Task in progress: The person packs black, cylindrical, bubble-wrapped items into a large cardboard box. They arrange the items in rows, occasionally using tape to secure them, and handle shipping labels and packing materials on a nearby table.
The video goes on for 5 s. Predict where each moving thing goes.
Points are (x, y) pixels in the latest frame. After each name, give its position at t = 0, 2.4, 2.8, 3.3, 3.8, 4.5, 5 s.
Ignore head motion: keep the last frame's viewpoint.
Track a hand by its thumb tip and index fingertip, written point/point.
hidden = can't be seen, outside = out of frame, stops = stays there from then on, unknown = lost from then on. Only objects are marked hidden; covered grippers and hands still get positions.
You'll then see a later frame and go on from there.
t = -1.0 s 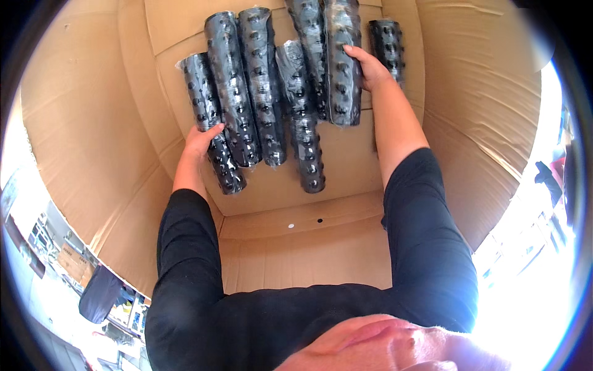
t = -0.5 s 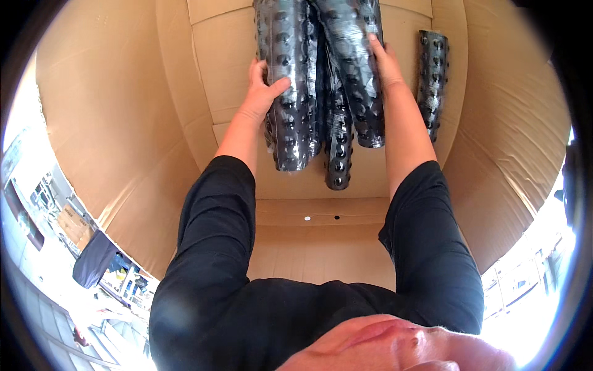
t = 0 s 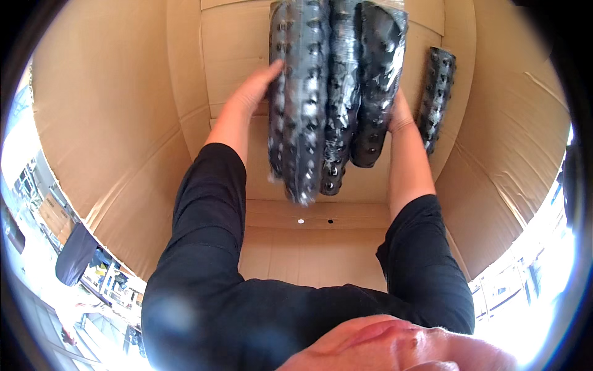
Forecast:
bundle of black studded rollers: (329, 93) (63, 281) (72, 289) (103, 290) (103, 275) stops
left hand: (282, 59)/(286, 64) (86, 324)/(72, 301) (83, 312)/(79, 299) (103, 312)/(116, 305) (108, 285)/(123, 302) (92, 276)/(99, 288) (84, 275)/(90, 278)
right hand: (391, 81)/(371, 83) (21, 253)/(40, 246) (47, 286)/(60, 280) (93, 301)/(100, 293) (101, 285)/(101, 269) (94, 279)/(92, 273) (87, 274)/(92, 269)

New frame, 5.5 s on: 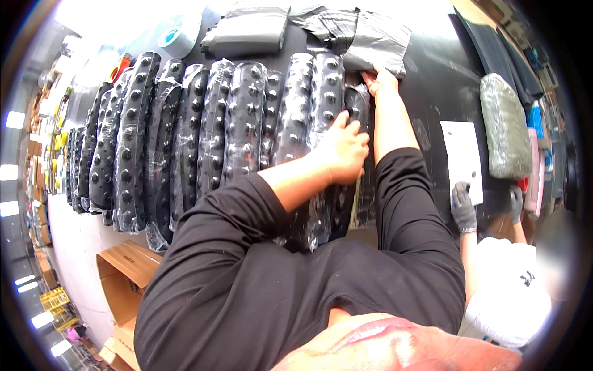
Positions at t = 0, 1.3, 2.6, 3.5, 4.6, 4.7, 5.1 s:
bundle of black studded rollers: (320, 139) (333, 163) (351, 157) (324, 146) stops
stack of grey plastic mailer bags: (373, 42) hidden (342, 18) (342, 18) (351, 25) (353, 25) (356, 30)
left hand: (359, 171)/(361, 150) (340, 187)/(315, 135) (97, 179)/(79, 165) (150, 92)/(144, 69) (336, 26)/(321, 26) (339, 27)/(325, 24) (346, 29)/(333, 26)
right hand: (378, 63)/(375, 63) (366, 172)/(380, 165) (346, 158)/(370, 130) (377, 44)/(393, 53) (361, 30)/(367, 41) (366, 30)/(376, 41) (368, 30)/(371, 41)

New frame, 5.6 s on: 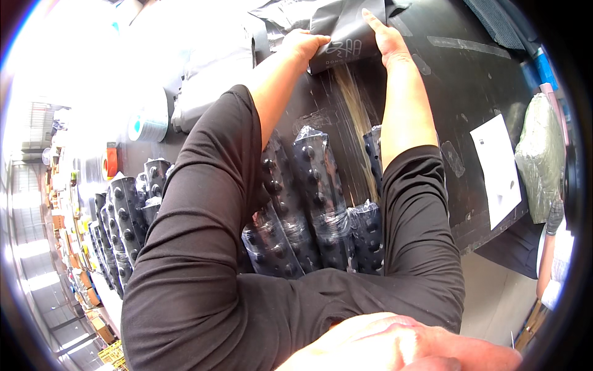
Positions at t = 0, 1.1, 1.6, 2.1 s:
stack of grey plastic mailer bags: (347, 37) (348, 51) (335, 45) (319, 23)
left hand: (331, 40)/(312, 34) (338, 51)/(331, 38) (301, 52)/(304, 55) (312, 16)/(309, 5)
right hand: (358, 16)/(363, 21) (361, 25)/(368, 29) (358, 21)/(366, 9) outside

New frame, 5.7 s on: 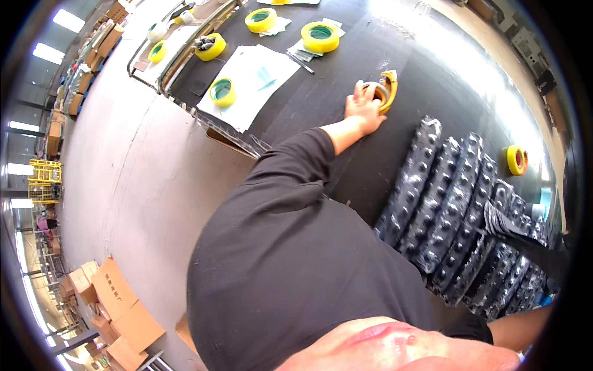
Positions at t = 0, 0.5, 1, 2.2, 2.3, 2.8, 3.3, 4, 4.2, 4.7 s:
stack of grey plastic mailer bags: hidden hidden hidden (386, 114) (386, 112) (378, 106) (379, 75) stops
tape dispenser with tape roll: (380, 93) (389, 35) (381, 28) stops
yellow tape roll: (261, 19) (261, 19) (261, 19) (261, 19) (261, 19) (261, 19) (261, 19) (265, 21) (263, 19) (246, 22)
small stack of shipping labels: (278, 26) (278, 26) (278, 26) (278, 26) (278, 26) (278, 26) (278, 26) (278, 26) (278, 26) (267, 36)
left hand: (385, 120)/(380, 102) (411, 49)/(402, 34) (406, 14)/(423, 29) (223, 49)/(223, 43) (229, 49)/(230, 43) (242, 60)/(244, 54) (250, 44)/(252, 36) (265, 35)/(264, 27) (263, 32)/(261, 25) (251, 36)/(248, 28)

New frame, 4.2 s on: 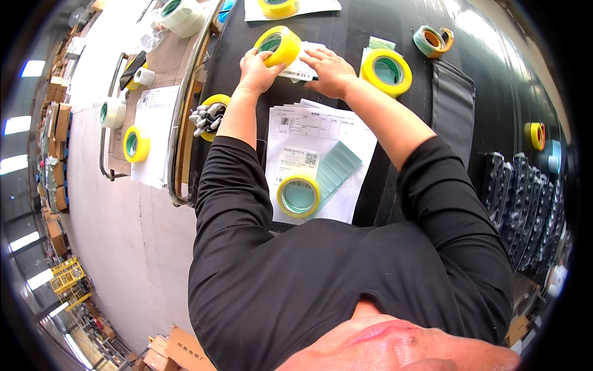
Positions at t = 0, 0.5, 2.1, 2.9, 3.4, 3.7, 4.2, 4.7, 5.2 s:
yellow tape roll: (277, 47) (251, 59) (252, 60) (253, 61) (252, 60) (280, 50) (299, 63) stops
small stack of shipping labels: (304, 65) (305, 80) (296, 95) (300, 90) (304, 75) (315, 61) (328, 66) stops
left hand: (282, 67)/(270, 55) (264, 77)/(253, 66) (279, 96)/(285, 85) (266, 87)/(258, 65) (258, 83)/(255, 68) (282, 76)/(284, 60) (454, 297)/(493, 263) outside (421, 51)/(421, 35)
right hand: (310, 83)/(305, 60) (310, 93)/(315, 76) (311, 99)/(302, 87) (312, 90)/(313, 67) (316, 73)/(317, 60) (324, 55)/(328, 40) (453, 196)/(473, 186) (428, 216)/(450, 199) (430, 229)/(445, 214)

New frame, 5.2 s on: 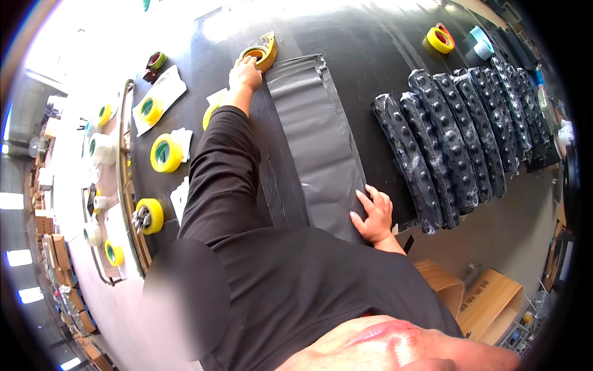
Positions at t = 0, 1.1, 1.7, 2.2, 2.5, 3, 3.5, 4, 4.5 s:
stack of grey plastic mailer bags: (317, 144) (323, 136) (337, 165) stops
tape dispenser with tape roll: (259, 55) (214, 63) (214, 63) (214, 63) (214, 63) (214, 63) (214, 63) (214, 63) hidden
black studded roller in plastic wrap: (408, 162) (408, 162) (412, 171) (390, 234) (385, 235) (385, 229) (378, 227) (348, 196) (350, 198)
single grey plastic mailer bag: hidden hidden (332, 141) (332, 142) (330, 137) (339, 142) (304, 117) (329, 108) (341, 156)
left hand: (259, 71)/(253, 58) (313, 108)/(299, 90) (352, 198)/(368, 185) (338, 176)/(337, 171) (339, 170)/(336, 165) (340, 194)/(328, 176) (342, 179)/(333, 161) (329, 169)/(325, 155) (335, 230)/(334, 219)
right hand: (354, 215)/(359, 193) (351, 151)/(364, 141) (412, 182)/(419, 158) (412, 266)/(400, 232) (407, 255)/(394, 231) (409, 235)/(390, 240) (386, 222)/(372, 208) (357, 149)/(359, 142) (371, 217)/(373, 214)

